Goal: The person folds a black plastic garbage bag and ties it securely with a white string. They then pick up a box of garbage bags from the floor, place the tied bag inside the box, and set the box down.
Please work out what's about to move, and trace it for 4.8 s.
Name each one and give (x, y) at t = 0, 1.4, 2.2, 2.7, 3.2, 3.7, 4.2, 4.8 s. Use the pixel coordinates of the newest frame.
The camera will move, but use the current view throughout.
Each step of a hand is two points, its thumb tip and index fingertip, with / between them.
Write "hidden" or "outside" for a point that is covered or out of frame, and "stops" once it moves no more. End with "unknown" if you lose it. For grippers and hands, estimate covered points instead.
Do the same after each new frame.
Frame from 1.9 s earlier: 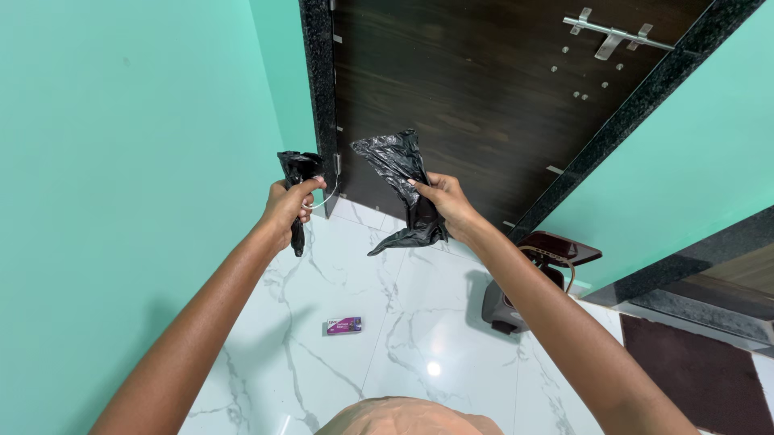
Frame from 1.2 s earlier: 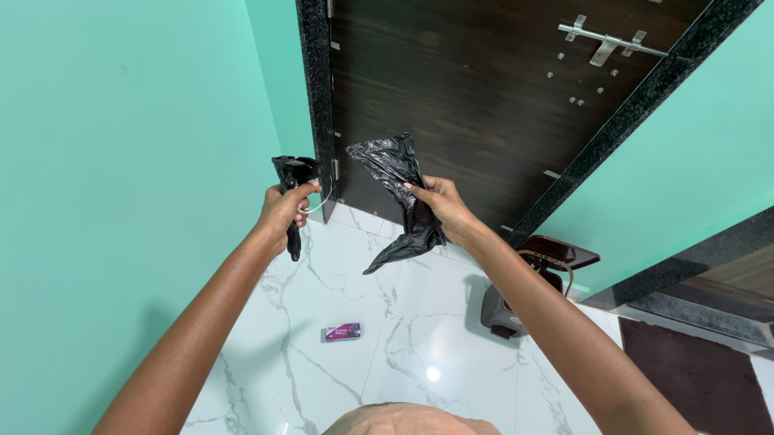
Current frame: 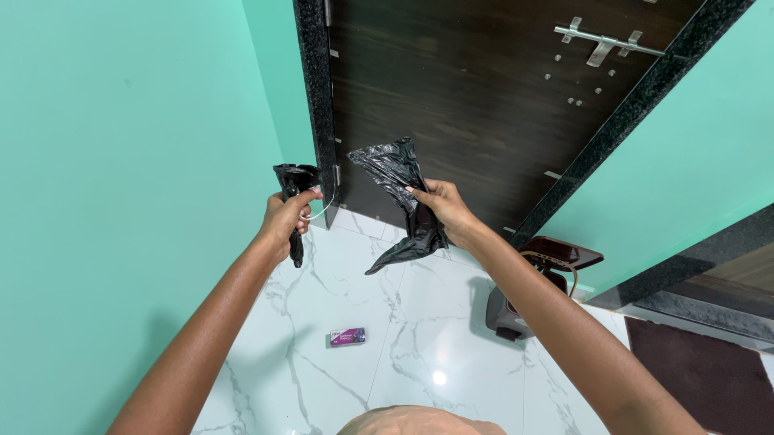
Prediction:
roll of black garbage bags: (295, 199) (287, 205) (263, 244) (265, 281) (263, 289) (262, 291) (274, 289) (278, 285)
loose crumpled black garbage bag: (405, 199) (410, 208) (421, 220) (428, 274) (427, 300) (435, 303) (441, 317) (430, 310)
left hand: (317, 192)/(318, 202) (307, 196)/(309, 206) (268, 242)/(260, 237) (269, 279)/(262, 277) (268, 288)/(261, 285) (266, 289)/(259, 285) (277, 286)/(271, 283) (280, 285)/(276, 283)
right hand: (410, 189)/(403, 197) (413, 193)/(406, 199) (426, 222)/(422, 222) (431, 267)/(430, 267) (432, 289)/(429, 289) (444, 290)/(440, 292) (457, 307)/(463, 302) (460, 306)/(475, 312)

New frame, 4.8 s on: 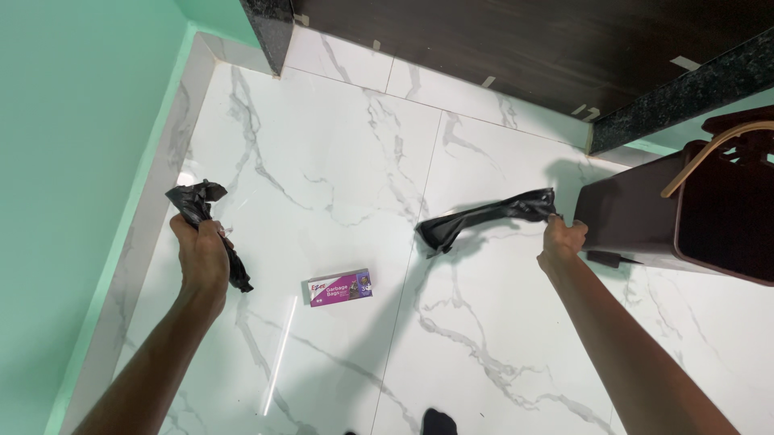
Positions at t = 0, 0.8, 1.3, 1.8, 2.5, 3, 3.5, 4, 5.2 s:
roll of black garbage bags: (208, 227) (207, 230) (262, 224) (227, 76) hidden hidden hidden hidden hidden
loose crumpled black garbage bag: (486, 215) (488, 198) (491, 182) stops
left hand: (212, 229)/(205, 218) (212, 229)/(205, 217) (269, 219)/(265, 213) (200, 47)/(240, 14) unknown
right hand: (549, 219)/(570, 225) (544, 221)/(560, 223) (438, 195)/(432, 185) outside unknown

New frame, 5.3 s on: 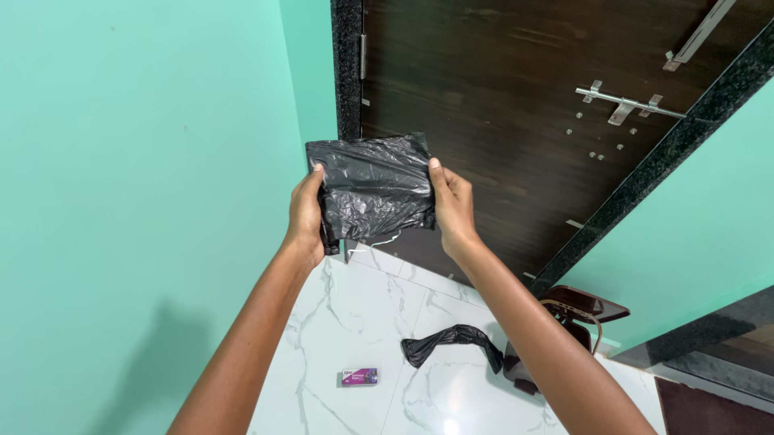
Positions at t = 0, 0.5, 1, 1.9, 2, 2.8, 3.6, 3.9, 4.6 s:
roll of black garbage bags: (373, 190) (350, 206) (383, 216) (384, 208) (386, 208) (384, 201) (379, 219) (386, 212) (381, 220)
left hand: (319, 165)/(344, 170) (336, 174)/(364, 190) (364, 193)/(392, 201) (344, 186)/(345, 190) (341, 186)/(338, 190) (322, 173)/(346, 186) (337, 182)/(363, 203) (325, 183)/(354, 198) (329, 186)/(355, 197)
right hand: (434, 161)/(422, 190) (409, 187)/(412, 187) (403, 191)/(372, 206) (438, 165)/(429, 181) (442, 161)/(434, 181) (447, 177)/(436, 182) (421, 195)/(414, 200) (442, 190)/(430, 205) (436, 205)/(438, 200)

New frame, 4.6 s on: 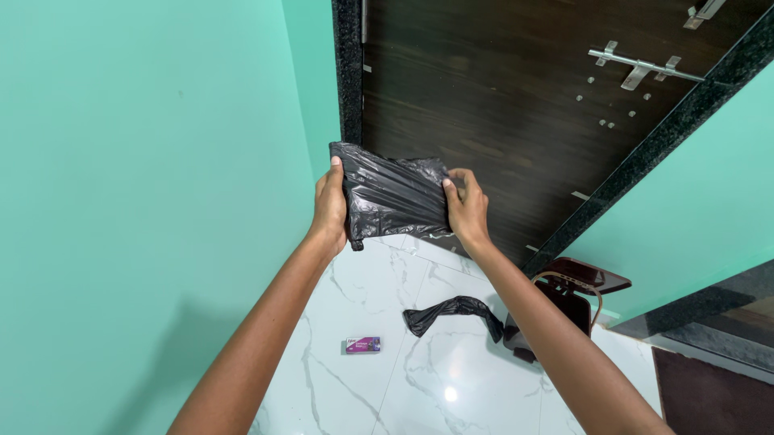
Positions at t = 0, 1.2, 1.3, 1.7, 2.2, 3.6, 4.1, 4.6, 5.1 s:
roll of black garbage bags: (389, 196) (349, 157) (365, 169) (382, 193) (383, 206) (389, 211) (388, 212) stops
left hand: (335, 159)/(362, 171) (343, 143)/(341, 144) (337, 138)/(341, 144) (338, 135)/(329, 128) (370, 163)/(363, 158) (364, 162)/(360, 154) (363, 157)/(361, 152) (381, 186)/(372, 164) (376, 177)/(371, 163)
right hand: (447, 180)/(450, 175) (376, 184)/(370, 172) (383, 175)/(379, 160) (416, 146)/(418, 128) (416, 175)/(414, 142) (424, 163)/(423, 145) (418, 166)/(420, 141) (422, 168)/(421, 154) (410, 181)/(411, 161)

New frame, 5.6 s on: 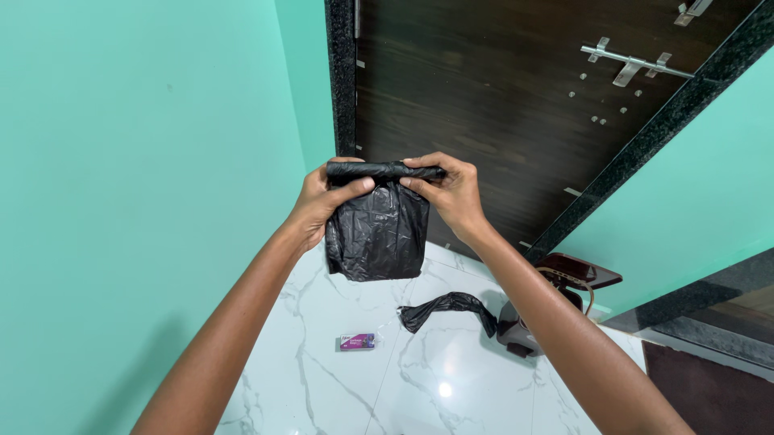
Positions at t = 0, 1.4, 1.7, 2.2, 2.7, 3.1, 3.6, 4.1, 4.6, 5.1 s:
roll of black garbage bags: (379, 215) (376, 205) (379, 207) (380, 203) (383, 198) (387, 191) (384, 194) (385, 192) (393, 207) (370, 218)
left hand: (367, 183)/(362, 170) (368, 190)/(364, 167) (369, 180)/(366, 174) (368, 192)/(362, 173) (367, 202)/(369, 193) (363, 193)/(361, 177) (366, 203)/(366, 186) (368, 207)/(349, 168) (386, 211)/(388, 179) (373, 203)/(367, 205)
right hand: (405, 180)/(407, 164) (407, 185)/(405, 177) (415, 185)/(410, 182) (405, 186)/(404, 172) (405, 193)/(402, 169) (419, 177)/(415, 170) (415, 188)/(413, 173) (413, 188)/(411, 180) (399, 203)/(403, 201) (408, 186)/(406, 180)

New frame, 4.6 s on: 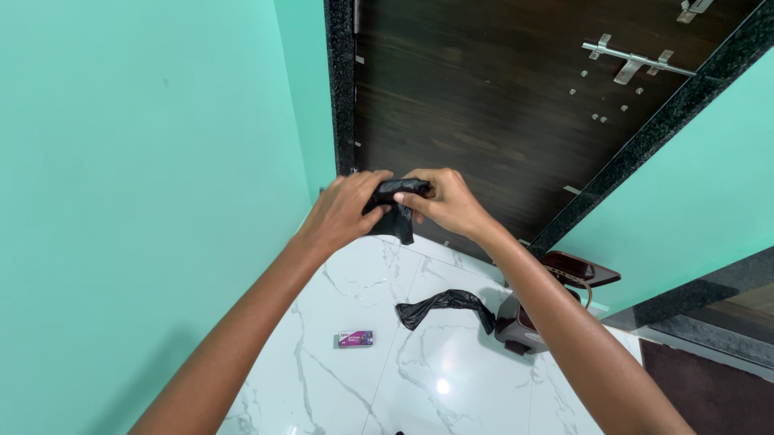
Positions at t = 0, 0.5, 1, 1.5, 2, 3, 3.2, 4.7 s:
roll of black garbage bags: (391, 203) (367, 214) (360, 223) (373, 205) (373, 195) (383, 193) (381, 186) (394, 206)
left hand: (384, 207)/(385, 175) (370, 200)/(364, 201) (372, 205)/(364, 210) (361, 181)/(362, 182) (362, 180)/(346, 176) (364, 177)/(352, 186) (353, 171)/(344, 178) (364, 197)/(363, 178)
right hand: (397, 199)/(400, 197) (406, 182)/(404, 176) (394, 188)/(393, 160) (411, 162)/(404, 180) (403, 167)/(393, 190) (419, 162)/(426, 193) (446, 153)/(449, 185) (406, 190)/(407, 157)

